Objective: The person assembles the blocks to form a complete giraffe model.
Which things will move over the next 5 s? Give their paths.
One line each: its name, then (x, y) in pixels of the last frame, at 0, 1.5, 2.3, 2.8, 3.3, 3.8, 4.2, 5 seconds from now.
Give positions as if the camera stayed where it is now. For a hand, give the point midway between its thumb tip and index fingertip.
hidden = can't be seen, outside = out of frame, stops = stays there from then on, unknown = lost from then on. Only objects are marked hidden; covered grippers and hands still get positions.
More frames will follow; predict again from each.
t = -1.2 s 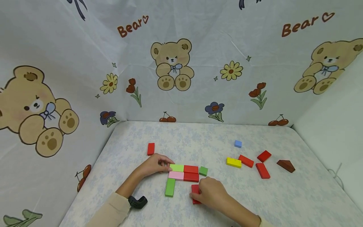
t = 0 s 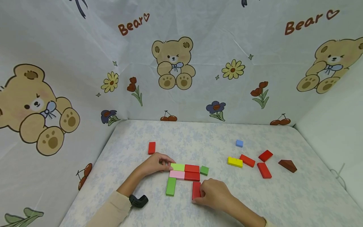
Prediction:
small green square block: hidden (211, 187) (211, 181) (206, 183) (189, 199) (177, 202) (176, 203) (170, 201)
right hand: (201, 204) (214, 193) (214, 185) (208, 188) (192, 204) (180, 208) (181, 210) (177, 208)

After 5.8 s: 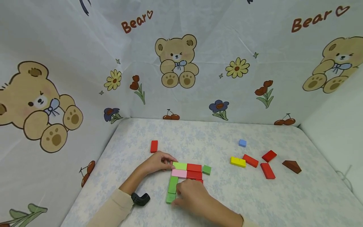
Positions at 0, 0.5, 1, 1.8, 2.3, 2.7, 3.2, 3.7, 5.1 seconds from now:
small green square block: (206, 170) (206, 170) (206, 170) (207, 170) (207, 168) (206, 167) (207, 163) (206, 170) (202, 202)
right hand: (178, 203) (191, 178) (208, 162) (213, 172) (213, 171) (212, 170) (213, 167) (213, 175) (208, 209)

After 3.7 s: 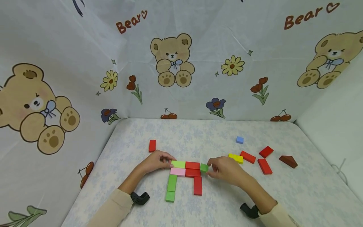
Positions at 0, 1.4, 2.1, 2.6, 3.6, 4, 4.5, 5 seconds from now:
small green square block: (204, 168) (201, 199) stops
right hand: (211, 173) (207, 205) (208, 200) (205, 191) (209, 175) (232, 153) (237, 160) (231, 158)

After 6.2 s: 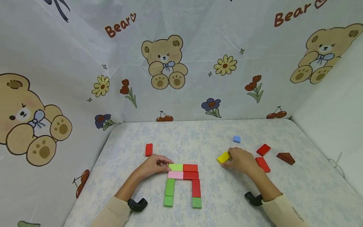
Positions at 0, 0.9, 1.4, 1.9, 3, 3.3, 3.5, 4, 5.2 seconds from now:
yellow rectangular block: (224, 158) (208, 167) (204, 170) stops
orange-red rectangular block: (240, 150) (240, 150) (240, 150) (240, 150) (240, 150) (244, 154) (242, 156) (237, 154) (210, 154)
right hand: (228, 163) (212, 170) (207, 173) (207, 173) (249, 153) (244, 155) (241, 153) (239, 157) (214, 152)

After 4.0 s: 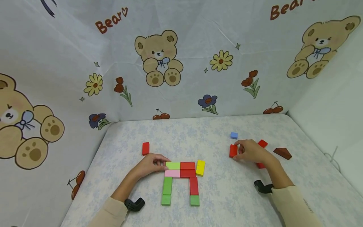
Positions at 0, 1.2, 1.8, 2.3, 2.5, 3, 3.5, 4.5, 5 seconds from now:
orange-red rectangular block: (234, 151) (207, 151) (203, 154) stops
right hand: (236, 153) (211, 149) (207, 152) (205, 153) (205, 153) (204, 153) (222, 138) (267, 142) (265, 147)

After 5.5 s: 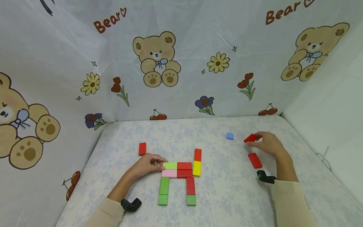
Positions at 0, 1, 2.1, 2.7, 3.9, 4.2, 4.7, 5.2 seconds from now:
red rectangular block: (251, 139) (217, 139) (205, 142) (199, 142) stops
right hand: (254, 141) (220, 141) (209, 140) (203, 140) (203, 141) (209, 137) (229, 141) (251, 148)

